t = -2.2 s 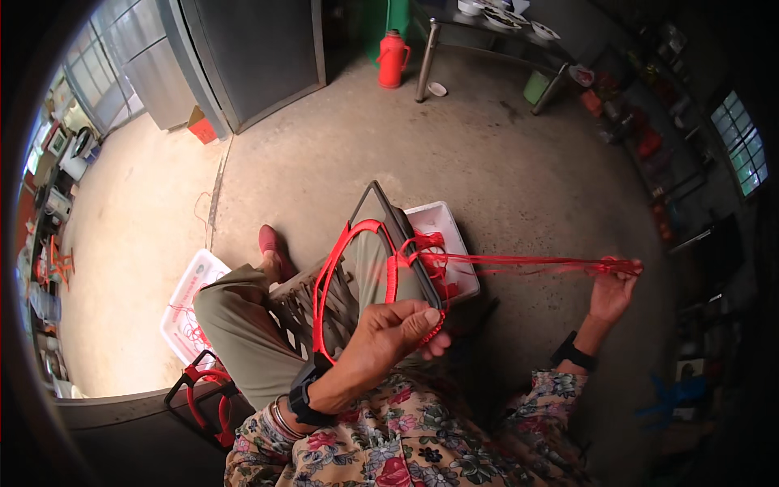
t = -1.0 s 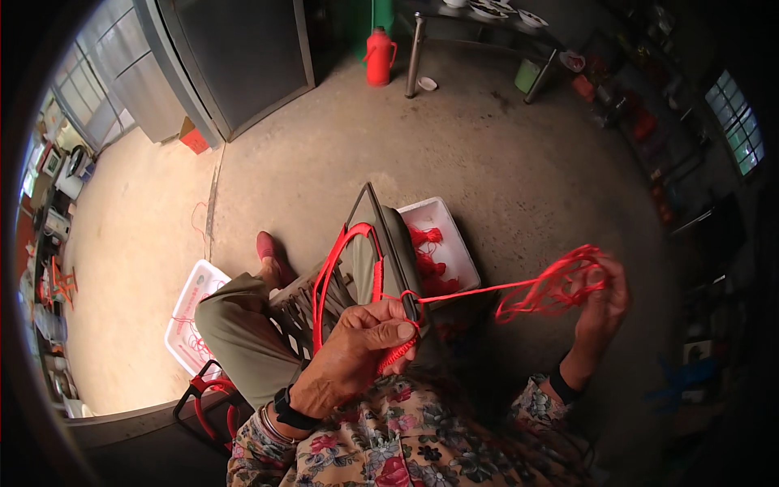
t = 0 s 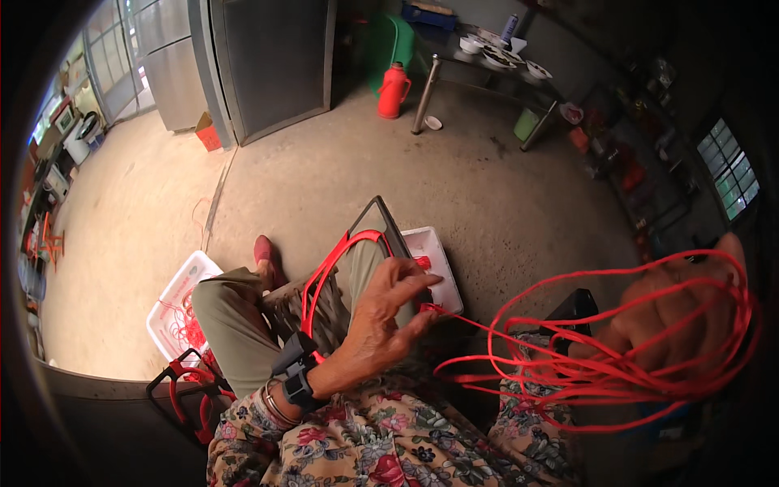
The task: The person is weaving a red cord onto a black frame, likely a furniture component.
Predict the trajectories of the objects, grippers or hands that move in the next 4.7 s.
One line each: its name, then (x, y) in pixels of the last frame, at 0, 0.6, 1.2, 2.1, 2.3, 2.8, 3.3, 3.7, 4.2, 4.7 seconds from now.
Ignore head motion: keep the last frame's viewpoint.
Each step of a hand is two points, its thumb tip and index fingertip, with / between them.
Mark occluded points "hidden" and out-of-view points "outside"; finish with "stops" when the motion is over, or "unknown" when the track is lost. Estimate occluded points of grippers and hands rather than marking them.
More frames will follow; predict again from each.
bundle of red cord: (645, 347) (607, 236) (402, 295) (405, 287) (401, 285) (419, 272) (626, 261) (485, 293) (467, 325) (465, 358)
left hand: (437, 311)/(431, 273) (421, 284)/(422, 281) (382, 285)/(384, 263) (404, 301)/(403, 303) (397, 286)/(399, 291) (397, 280)/(399, 276) (415, 291)/(418, 295) (423, 307)/(427, 312) (418, 301)/(428, 321) (418, 308)/(423, 319)
right hand: (693, 334)/(698, 296) (636, 220)/(620, 188) (411, 293)/(408, 290) (412, 296)/(410, 288) (434, 297)/(429, 267) (448, 256)/(446, 248) (667, 234)/(658, 223) (492, 291)/(480, 272) (481, 316)/(489, 324) (476, 358)/(491, 358)

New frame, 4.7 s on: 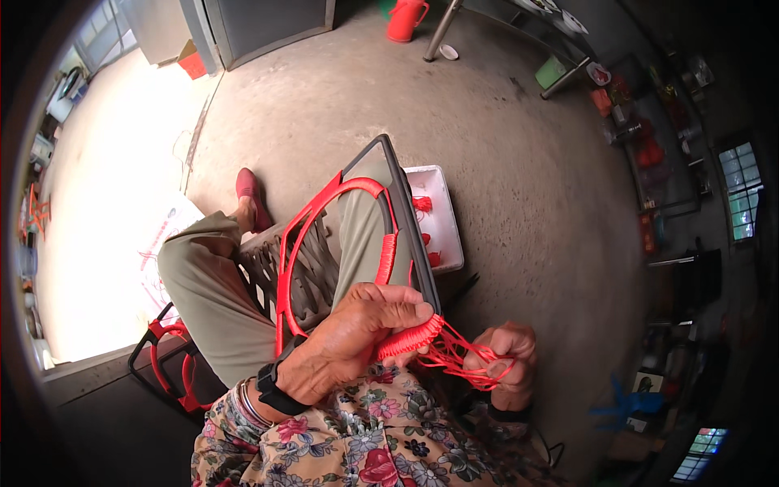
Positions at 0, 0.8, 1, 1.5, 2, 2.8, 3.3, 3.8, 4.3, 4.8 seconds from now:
black frame with red ring: (358, 250) (365, 269) (365, 269) (365, 269) (371, 244) (349, 239) (359, 222) (358, 234) (361, 232) (326, 244)
bundle of red cord: (472, 360) (389, 231) (399, 239) (398, 230) (391, 233) (523, 245) (623, 271) (512, 265) (502, 291) (521, 317)
left hand: (426, 304)/(429, 317) (391, 254)/(369, 184) (403, 262)/(415, 234) (402, 251)/(401, 248) (407, 297)/(426, 281) (417, 309)/(421, 277) (427, 263)/(423, 244) (409, 279)/(412, 294) (411, 279)/(411, 297) (442, 306)/(426, 313)
right hand: (485, 365)/(501, 362) (402, 264)/(396, 245) (409, 265)/(408, 243) (475, 248)/(472, 234) (423, 292)/(419, 266) (550, 257)/(541, 248) (677, 277)/(673, 259) (559, 248)/(542, 235) (513, 283)/(510, 280) (587, 304)/(573, 306)

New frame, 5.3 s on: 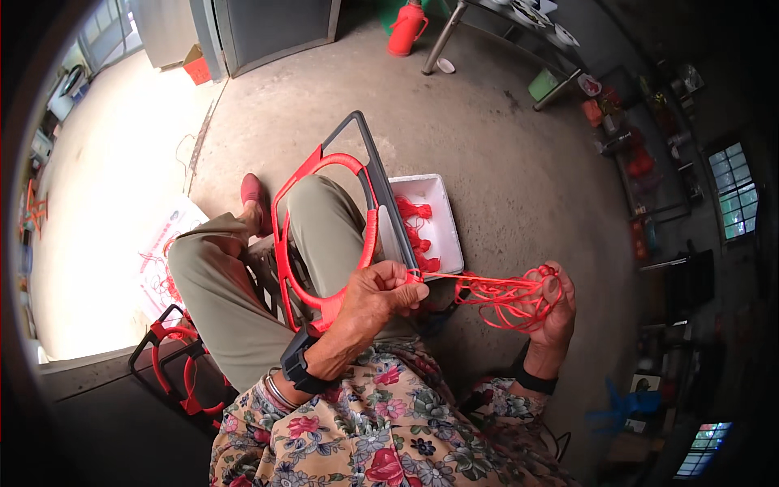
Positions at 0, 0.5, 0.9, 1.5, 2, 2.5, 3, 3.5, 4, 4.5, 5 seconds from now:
black frame with red ring: (348, 225) (349, 232) (351, 235) (353, 231) (325, 229) (306, 236) (309, 252) (311, 249) (310, 253) (303, 258) (333, 229)
bundle of red cord: (514, 298) (512, 308) (522, 349) (441, 438) (409, 443) (500, 226) (345, 279) (332, 304) (333, 305) (329, 314) (488, 329)
left hand: (425, 289)/(412, 289) (422, 296)/(409, 297) (421, 302)/(413, 295) (411, 317)/(399, 302) (396, 313)/(382, 297) (331, 286)/(337, 296) (326, 314)/(321, 310) (333, 331)/(324, 322) (332, 320)/(326, 323) (327, 328)/(320, 327) (357, 329)/(355, 325)
right hand: (556, 279)/(544, 274) (556, 292)/(550, 293) (559, 355)/(547, 347) (493, 477)/(473, 463) (463, 482)/(445, 465) (512, 205)/(507, 206) (344, 315)/(337, 302) (335, 319)/(341, 283) (339, 327)/(338, 291) (348, 337)/(342, 311) (539, 337)/(530, 320)

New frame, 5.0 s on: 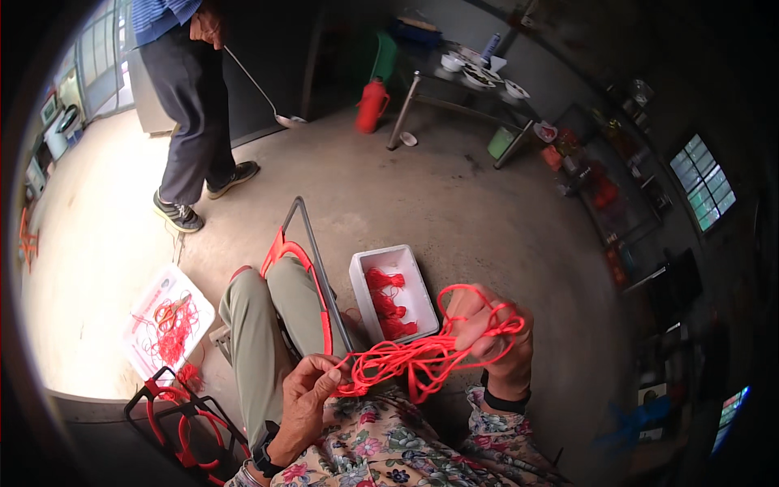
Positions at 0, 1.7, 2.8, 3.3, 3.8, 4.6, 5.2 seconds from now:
black frame with red ring: (312, 292) (320, 298) (332, 308) (324, 306) (329, 309) stops
bundle of red cord: (432, 351) (425, 378) (386, 336) (419, 299) (315, 298) (283, 261) (306, 231)
left hand: (337, 374)/(336, 371) (375, 375)/(372, 364) (391, 352)/(397, 365) (363, 355)/(370, 340) (325, 323)/(328, 297) (266, 261)/(275, 249) (300, 232)/(309, 223)
right hand: (474, 350)/(467, 341) (430, 368)/(434, 378) (379, 315)/(378, 331) (417, 274)/(414, 281) (292, 303)/(295, 287) (405, 330)/(399, 323) (398, 339)/(389, 338)

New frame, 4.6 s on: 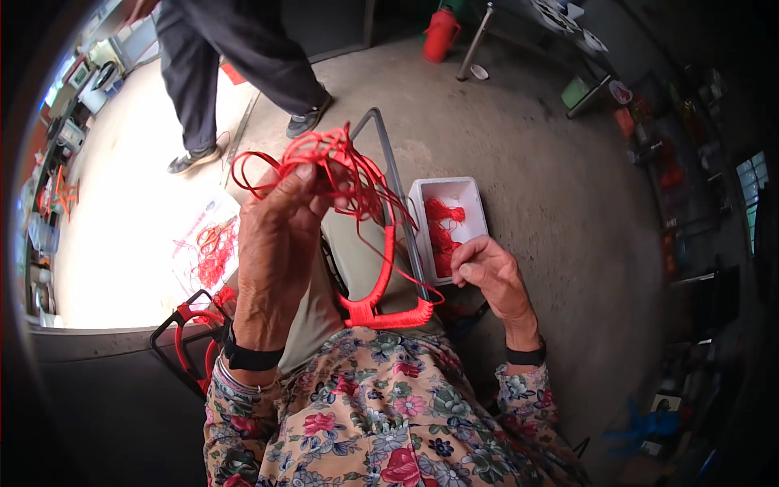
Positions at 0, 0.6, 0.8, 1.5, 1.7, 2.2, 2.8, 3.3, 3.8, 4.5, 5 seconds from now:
black frame with red ring: (383, 231) (383, 231) (383, 231) (388, 224) (385, 217) (380, 218) (379, 212) (375, 213) (371, 213) (368, 221) (371, 219)
bundle of red cord: (329, 168) (363, 136) (369, 226) (479, 258) (509, 274) (567, 292) (458, 311) (456, 326) (451, 362) (500, 243) (391, 283)
left hand: (307, 166)/(321, 154) (353, 132)/(366, 125) (362, 234)/(369, 222) (404, 294)/(405, 266) (421, 301)/(424, 290) (426, 311)/(417, 308) (425, 325)/(421, 311) (428, 326)/(421, 306) (430, 320)/(414, 314) (366, 263)/(376, 274) (396, 290)/(392, 287)
right hand: (466, 269)/(460, 260) (457, 278)/(446, 276) (426, 275)/(419, 267) (521, 259)/(510, 248) (559, 263)/(541, 239) (596, 279)/(596, 289) (458, 286)/(459, 295) (454, 305)/(455, 313) (453, 349)/(461, 357) (502, 221)/(501, 223) (410, 283)/(399, 269)

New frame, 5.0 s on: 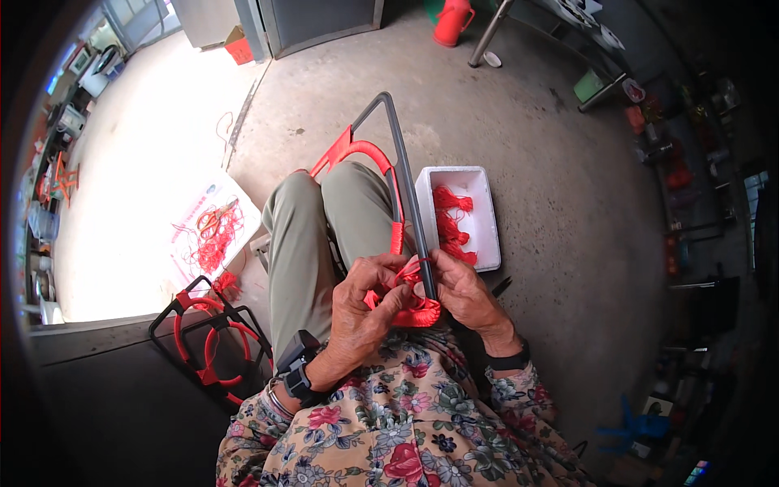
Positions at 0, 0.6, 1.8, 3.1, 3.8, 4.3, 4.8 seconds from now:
black frame with red ring: (383, 213) (383, 215) (389, 215) (393, 199) (385, 218) (384, 227) (380, 230)
bundle of red cord: (402, 280) (412, 279) (657, 298) (507, 297) (459, 334) (466, 351) (459, 361)
left hand: (407, 288)/(402, 284) (412, 287)/(402, 292) (410, 274)/(422, 281) (422, 302)/(413, 297) (426, 303)/(430, 305) (421, 309)/(426, 317) (419, 316)/(416, 321)
right hand: (421, 281)/(410, 265) (419, 284)/(415, 263) (706, 293)/(702, 287) (517, 295)/(514, 295) (453, 321)/(449, 324) (468, 333)/(469, 349) (455, 354)/(455, 364)

